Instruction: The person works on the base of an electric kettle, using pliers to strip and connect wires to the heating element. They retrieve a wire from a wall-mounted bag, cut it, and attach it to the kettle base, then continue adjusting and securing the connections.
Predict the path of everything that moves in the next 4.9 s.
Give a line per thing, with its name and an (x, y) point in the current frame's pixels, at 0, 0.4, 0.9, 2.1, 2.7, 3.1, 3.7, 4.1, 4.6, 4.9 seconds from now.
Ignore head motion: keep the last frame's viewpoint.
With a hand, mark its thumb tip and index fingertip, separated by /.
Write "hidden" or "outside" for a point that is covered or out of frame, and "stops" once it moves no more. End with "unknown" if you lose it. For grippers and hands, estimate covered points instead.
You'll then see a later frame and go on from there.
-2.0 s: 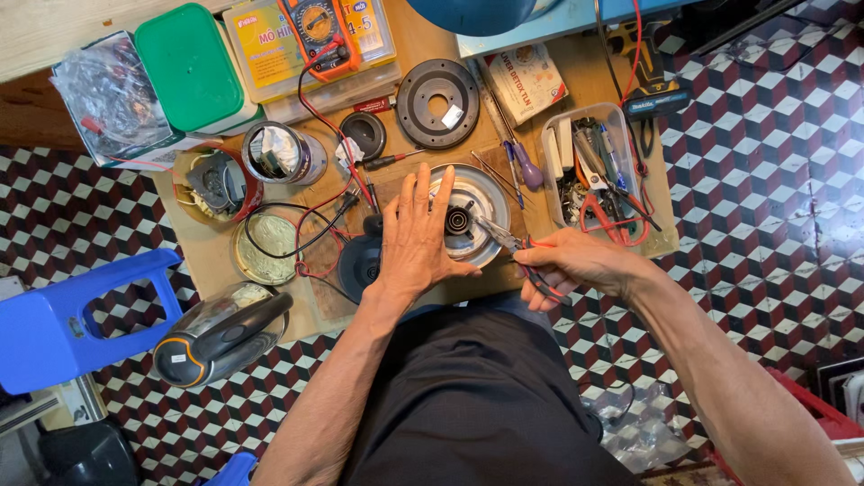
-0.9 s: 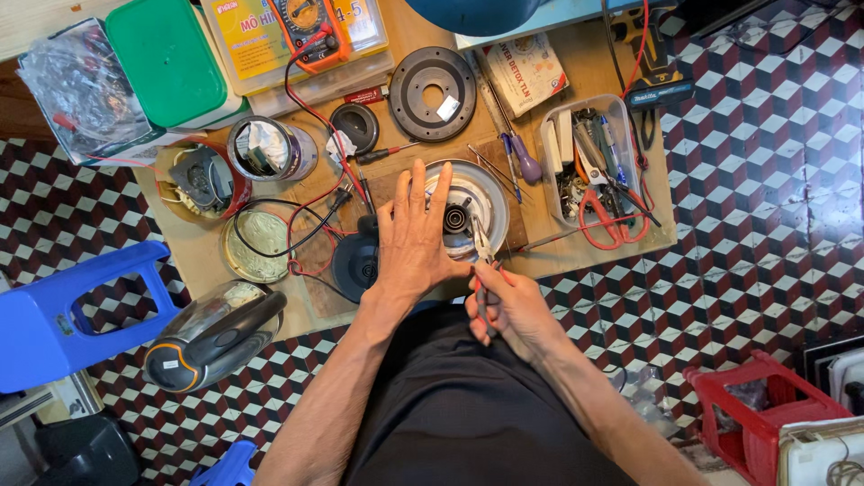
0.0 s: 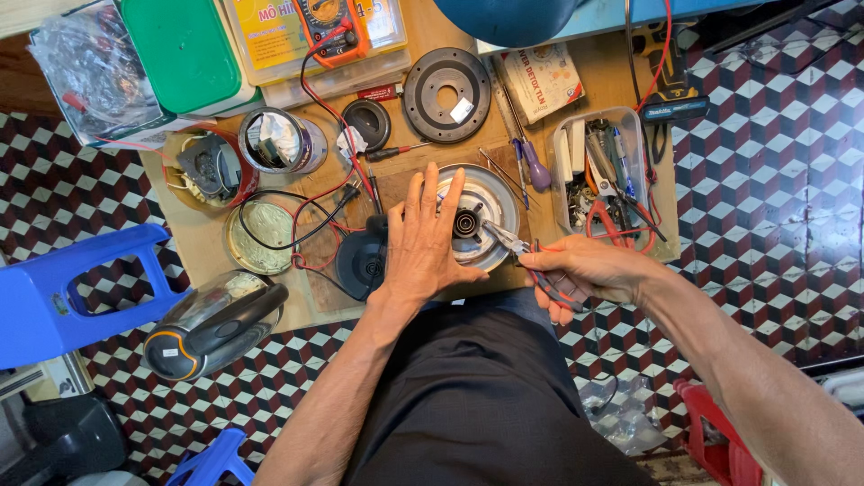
long-nose pliers with red and grey handles: (524, 255) (526, 254) (513, 264) (539, 229) (536, 230) (522, 253) (567, 220) (555, 202) stops
left hand: (482, 282)/(457, 172) (482, 281)/(459, 173) (480, 279)/(459, 173) (487, 277)/(463, 173) (483, 275)/(462, 169) (483, 274)/(459, 172) (481, 238)/(453, 186) (472, 242)/(465, 204) stops
right hand: (527, 254)/(534, 281) (531, 252)/(537, 281) (511, 265)/(513, 291) (540, 234)/(564, 253) (542, 254)/(563, 262) (509, 273)/(529, 293) (535, 228)/(540, 243) (524, 209)/(529, 218) stops

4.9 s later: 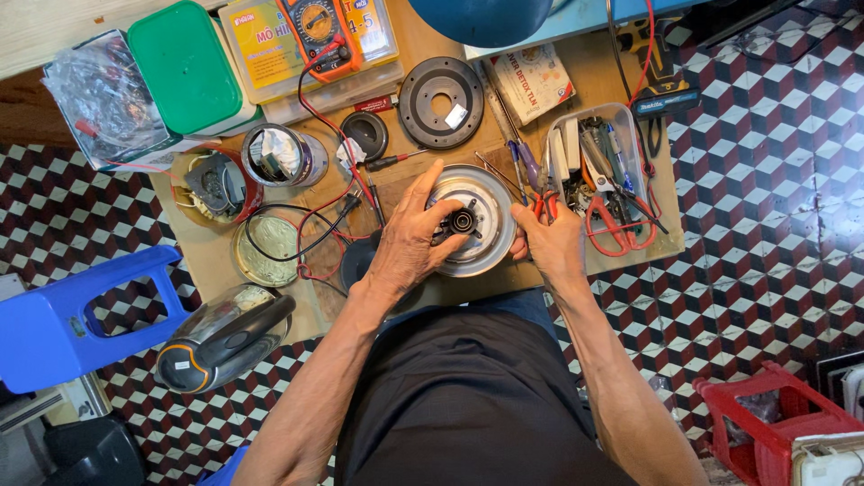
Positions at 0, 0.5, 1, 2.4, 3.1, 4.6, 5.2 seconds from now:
long-nose pliers with red and grey handles: (545, 203) (546, 211) (499, 226) hidden hidden hidden hidden
steel kettle with open bottom: (468, 221) (469, 226) (457, 226) (419, 194) (459, 219) stops
black power adapter with red and black leads: (645, 61) (645, 61) (645, 61) (645, 61) (633, 56) (721, 55) (671, 73)
left hand: (463, 242)/(459, 207) (463, 245)/(458, 208) (452, 241)/(435, 211) (370, 218)/(375, 221) (428, 306)/(415, 295) (600, 247)/(571, 240) (593, 223)/(592, 226)
right hand: (515, 206)/(520, 219) (530, 213)/(525, 227) (494, 237)/(504, 228) (567, 286)/(572, 278) (613, 206)/(621, 200) outside (852, 82)/(835, 81)

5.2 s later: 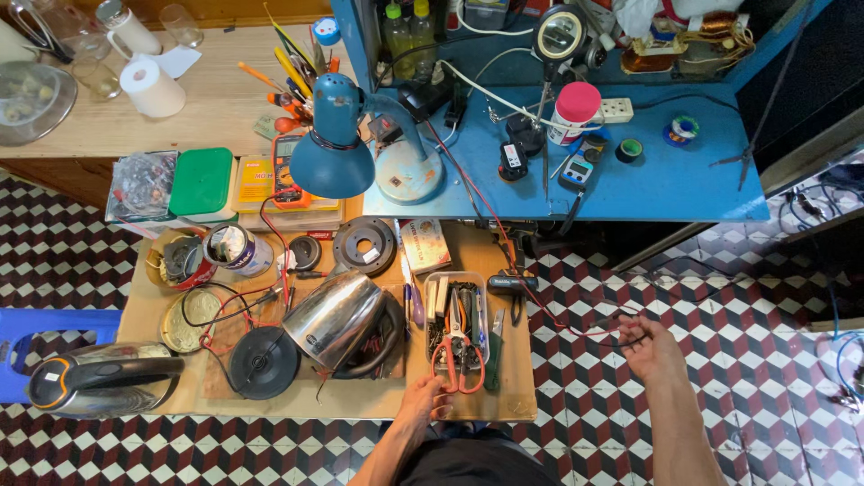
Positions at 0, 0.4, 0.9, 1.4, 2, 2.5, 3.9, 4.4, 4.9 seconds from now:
black power adapter with red and black leads: (520, 277) (527, 311) (494, 258) (475, 235) (421, 114) (421, 125) (424, 127) (425, 128) (430, 123)
left hand: (444, 373)/(445, 377) (436, 386)/(441, 396) (434, 401)/(427, 396) (433, 393)/(421, 390) (416, 216)/(408, 192) (407, 161)/(388, 126) (429, 177)/(408, 144) (441, 167)/(408, 144) (441, 172)/(412, 144)
right hand: (643, 318)/(634, 315) (632, 328)/(625, 331) (559, 285)/(564, 278) (471, 312)/(473, 311) (407, 119)/(421, 108) (411, 125)/(423, 114) (413, 127)/(426, 117) (414, 126)/(427, 119) (413, 119)/(429, 116)

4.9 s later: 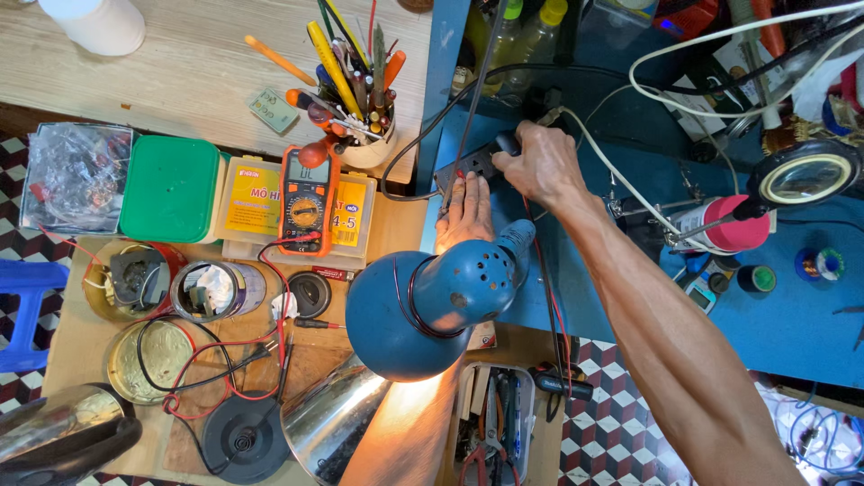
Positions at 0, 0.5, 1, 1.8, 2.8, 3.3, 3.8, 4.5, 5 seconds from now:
black power adapter with red and black leads: (508, 143) (617, 150) (796, 369) outside hidden hidden hidden hidden hidden
left hand: (515, 227)/(481, 176) (485, 222)/(483, 174) (566, 393)/(559, 352) outside unknown
right hand: (501, 153)/(522, 150) (631, 141)/(611, 149) (855, 378)/(784, 353) outside unknown

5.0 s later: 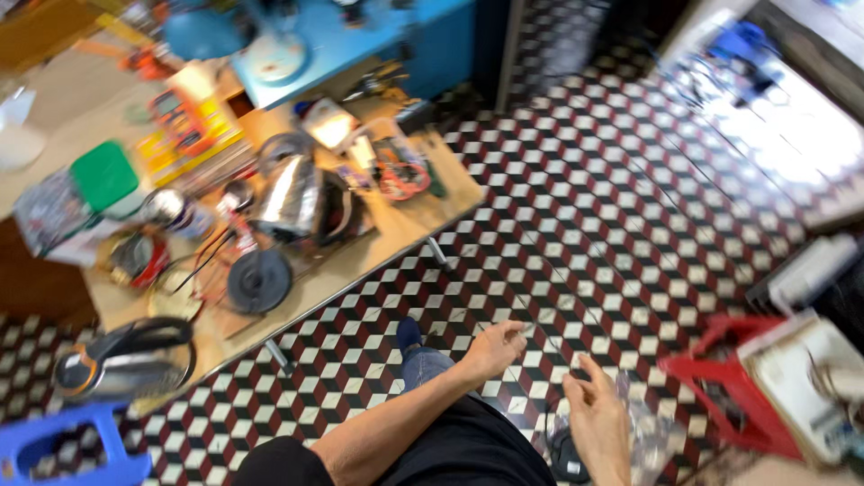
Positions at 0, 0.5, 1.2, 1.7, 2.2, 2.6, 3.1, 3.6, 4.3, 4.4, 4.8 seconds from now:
red-handled scissors: (400, 173) (400, 173) (327, 300) (306, 283) (244, 244) stops
white rectangular block: hidden (227, 268) (227, 268) (227, 268) (228, 265) (238, 268) (191, 143) (168, 139) (173, 139) (173, 139) hidden
white rectangular block marked NET: hidden (234, 258) (234, 258) (234, 258) (233, 256) (248, 261) (197, 129) (203, 152) stops
orange-handled cutters: hidden hidden (269, 273) (269, 273) (269, 273) (269, 273) (269, 273) (269, 273) (269, 273) (269, 273) (275, 290)
left hand: (522, 345)/(522, 330) (319, 382)/(317, 365) (272, 356)/(264, 349) (269, 340)/(260, 337) (270, 345)/(261, 343) (271, 338)/(263, 337) (272, 329)/(264, 329) (272, 328)/(269, 328) (269, 348)/(267, 347) (270, 350)/(268, 348) (272, 340)/(274, 345)
right hand: (573, 381)/(588, 361) (344, 372)/(349, 351) (359, 328)/(358, 311) (330, 313)/(338, 301) (262, 292)/(264, 261) (262, 290)/(276, 260) (219, 149)/(228, 135) (210, 170)/(207, 158) (214, 170)/(210, 163) (235, 193)/(235, 187) (277, 312)/(289, 305)

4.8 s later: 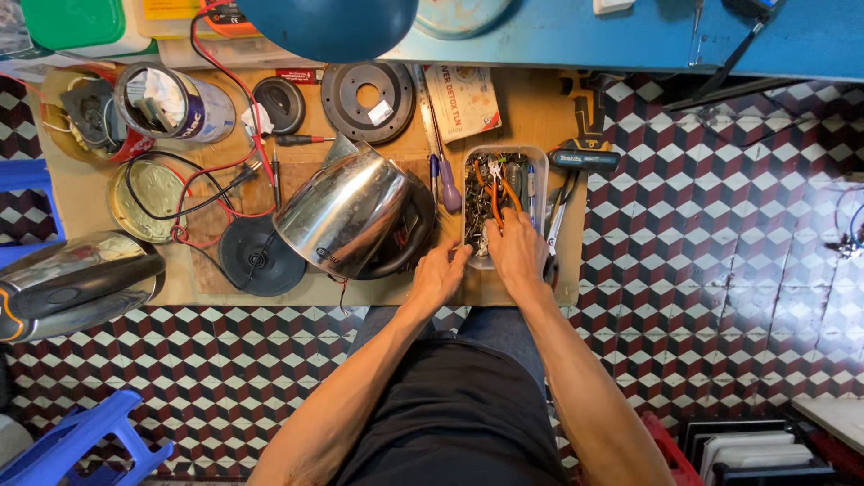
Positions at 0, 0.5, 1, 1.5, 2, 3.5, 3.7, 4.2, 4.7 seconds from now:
orange-handled cutters: (502, 193) (497, 194) (523, 206) (509, 193) (524, 196) (513, 182) (513, 180) (521, 201) (521, 201)
left hand: (467, 247)/(459, 238) (470, 252)/(463, 242) (497, 200)/(475, 178) (511, 203)/(500, 191) (493, 184)/(463, 163) (517, 195)/(476, 182) (530, 193)/(488, 175) (510, 200)/(468, 194) (527, 203)/(485, 186)
right hand: (489, 220)/(502, 217) (519, 225)/(517, 229) (544, 233)/(542, 245) (537, 215)/(543, 222) (537, 213)/(541, 213) (543, 208)/(535, 196) (545, 207)/(534, 197) (542, 211)/(532, 207) (543, 211)/(533, 208)

